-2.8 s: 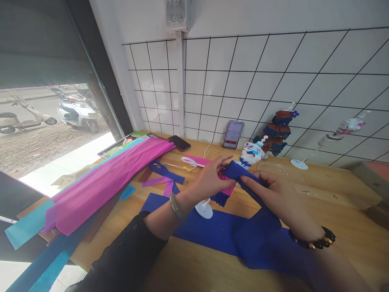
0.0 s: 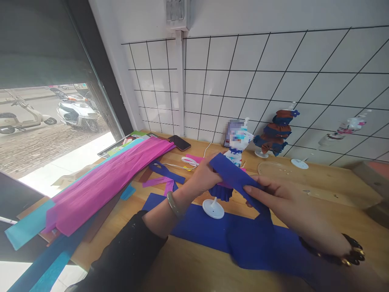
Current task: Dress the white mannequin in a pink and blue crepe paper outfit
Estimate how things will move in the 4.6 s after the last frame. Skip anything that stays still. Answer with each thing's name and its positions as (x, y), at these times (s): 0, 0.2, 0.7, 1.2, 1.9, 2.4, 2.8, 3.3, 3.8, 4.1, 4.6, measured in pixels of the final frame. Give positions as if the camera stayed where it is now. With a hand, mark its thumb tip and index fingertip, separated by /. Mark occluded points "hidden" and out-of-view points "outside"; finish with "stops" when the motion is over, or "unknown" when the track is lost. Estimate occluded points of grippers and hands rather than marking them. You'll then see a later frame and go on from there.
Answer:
white mini mannequin with pink and blue skirt: (227, 174) (228, 177) (230, 180) (231, 182) (230, 177) (228, 171) (230, 173) stops
narrow dark blue crepe paper strip: (263, 216) (270, 218) (275, 220) (272, 221) (270, 220) (263, 219) (261, 216) stops
left hand: (236, 175)/(234, 166) (235, 178)/(233, 168) (238, 184)/(238, 159) (238, 185)/(241, 167) (233, 182)/(237, 156) (235, 178)/(231, 155) (232, 183)/(235, 158) (232, 194)/(239, 163) (234, 179)/(237, 163) (232, 179)/(231, 156) (234, 176)/(238, 165)
right hand: (244, 185)/(240, 194) (247, 180)/(246, 186) (247, 178)/(255, 192) (244, 180)/(255, 195) (243, 179)/(251, 191) (239, 186)/(241, 197) (241, 180)/(248, 195) (241, 181)/(246, 190) (241, 181)/(245, 184) (244, 178)/(241, 175) (244, 178)/(240, 175)

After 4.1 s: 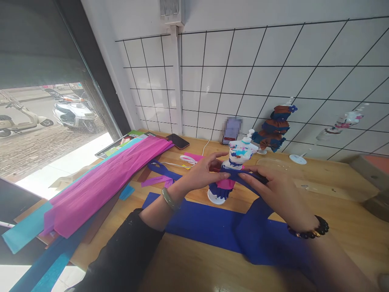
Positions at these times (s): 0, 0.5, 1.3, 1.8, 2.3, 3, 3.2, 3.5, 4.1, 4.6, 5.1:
white mini mannequin with pink and blue skirt: (230, 172) (230, 172) (229, 172) (228, 173) (228, 174) (230, 181) (230, 184) (232, 190) (235, 197) stops
left hand: (231, 176)/(230, 153) (232, 173)/(236, 162) (230, 164)/(240, 159) (229, 161)/(238, 157) (227, 160)/(231, 149) (227, 161)/(233, 153) (229, 162)/(237, 155) (233, 167)/(246, 164) (236, 173)/(250, 171) stops
right hand: (242, 175)/(239, 172) (242, 175)/(238, 172) (242, 176)/(238, 173) (244, 174)/(241, 179) (237, 178)/(241, 181) (245, 174)/(244, 181) (245, 176)/(245, 183) (245, 183)/(248, 184) (247, 192)/(253, 192) stops

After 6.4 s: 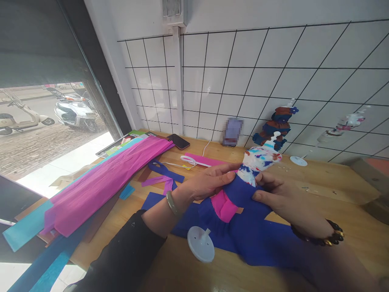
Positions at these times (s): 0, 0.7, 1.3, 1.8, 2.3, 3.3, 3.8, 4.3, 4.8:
white mini mannequin with pink and blue skirt: (235, 196) (233, 193) (236, 198) (237, 188) (242, 176) (232, 170) (230, 169) (228, 168) (215, 164)
narrow dark blue crepe paper strip: (254, 216) (253, 214) (251, 219) (255, 215) (256, 212) (257, 208) (257, 205) (257, 205) (259, 165)
left hand: (236, 175)/(249, 167) (236, 172)/(246, 168) (240, 179)/(245, 160) (236, 168)/(236, 155) (246, 185)/(244, 163) (234, 174)/(232, 158) (232, 173)/(230, 158) (232, 171)/(228, 158) (218, 153)/(213, 144)
right hand: (244, 193)/(253, 193) (244, 189)/(251, 188) (238, 201)/(253, 203) (241, 180)/(257, 190) (240, 172)/(249, 178) (244, 172)/(244, 165) (244, 175)/(246, 182) (243, 174)/(245, 178) (234, 182)/(232, 180)

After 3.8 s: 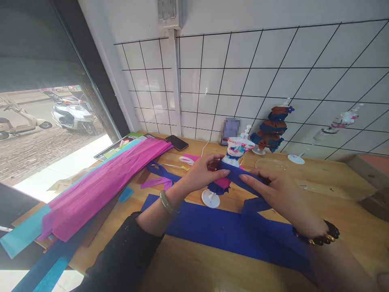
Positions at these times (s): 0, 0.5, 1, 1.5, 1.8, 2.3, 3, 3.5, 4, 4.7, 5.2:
white mini mannequin with pink and blue skirt: (228, 169) (226, 169) (213, 164) (212, 160) (218, 162) (218, 164) (217, 164) (216, 162) (213, 160) (229, 167) (230, 171)
narrow dark blue crepe paper strip: (255, 204) (255, 204) (256, 164) (251, 153) (257, 157) (257, 157) (256, 157) (255, 155) (253, 153) (243, 186) (240, 190)
left hand: (230, 173)/(228, 158) (229, 171)/(226, 159) (216, 154)/(210, 145) (213, 149)/(204, 141) (220, 154)/(211, 145) (220, 154)/(212, 146) (219, 154)/(212, 146) (216, 152)/(209, 144) (212, 149)/(205, 141) (232, 168)/(226, 149) (234, 172)/(229, 153)
right hand: (242, 175)/(244, 182) (241, 174)/(243, 178) (232, 182)/(230, 180) (222, 181)/(229, 176) (224, 179)/(232, 172) (226, 178)/(232, 171) (225, 179)/(227, 168) (223, 180)/(226, 167) (224, 179)/(226, 170) (249, 169)/(250, 161) (239, 173)/(245, 178)

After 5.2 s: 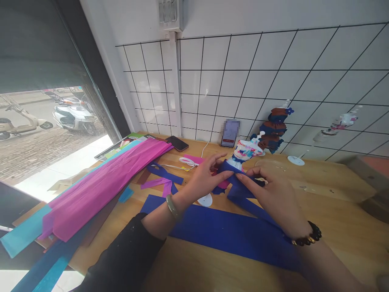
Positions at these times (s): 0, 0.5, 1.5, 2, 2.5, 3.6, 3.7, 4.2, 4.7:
narrow dark blue crepe paper strip: (239, 191) (239, 191) (238, 191) (239, 191) (242, 194) (248, 201) stops
left hand: (233, 173)/(228, 154) (231, 183)/(230, 155) (227, 181)/(230, 158) (230, 181)/(228, 156) (229, 178)/(226, 152) (231, 184)/(230, 154) (231, 185)/(231, 155) (229, 185)/(230, 159) (229, 186)/(231, 161)
right hand: (239, 174)/(245, 179) (238, 174)/(244, 182) (237, 174)/(243, 181) (239, 174)/(244, 179) (236, 178)/(239, 178) (244, 173)/(239, 169) (244, 173)/(239, 170) stops

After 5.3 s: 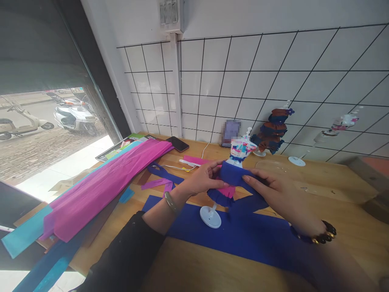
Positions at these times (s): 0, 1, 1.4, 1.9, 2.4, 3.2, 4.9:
white mini mannequin with pink and blue skirt: (230, 178) (229, 180) (228, 179) (226, 183) (210, 175) (207, 172) (209, 171)
narrow dark blue crepe paper strip: (247, 203) (249, 203) (249, 202) (249, 200) (249, 206) (258, 207) (300, 210)
left hand: (230, 188)/(233, 162) (230, 177)/(234, 164) (228, 172)/(233, 163) (230, 170)/(238, 162) (223, 167)/(215, 148) (215, 156)/(209, 144) (216, 155)/(213, 150)
right hand: (244, 175)/(238, 175) (242, 177)/(236, 174) (243, 178)/(236, 173) (241, 180)/(232, 175) (241, 182)/(236, 183) (251, 180)/(246, 181) (303, 203)/(298, 212)

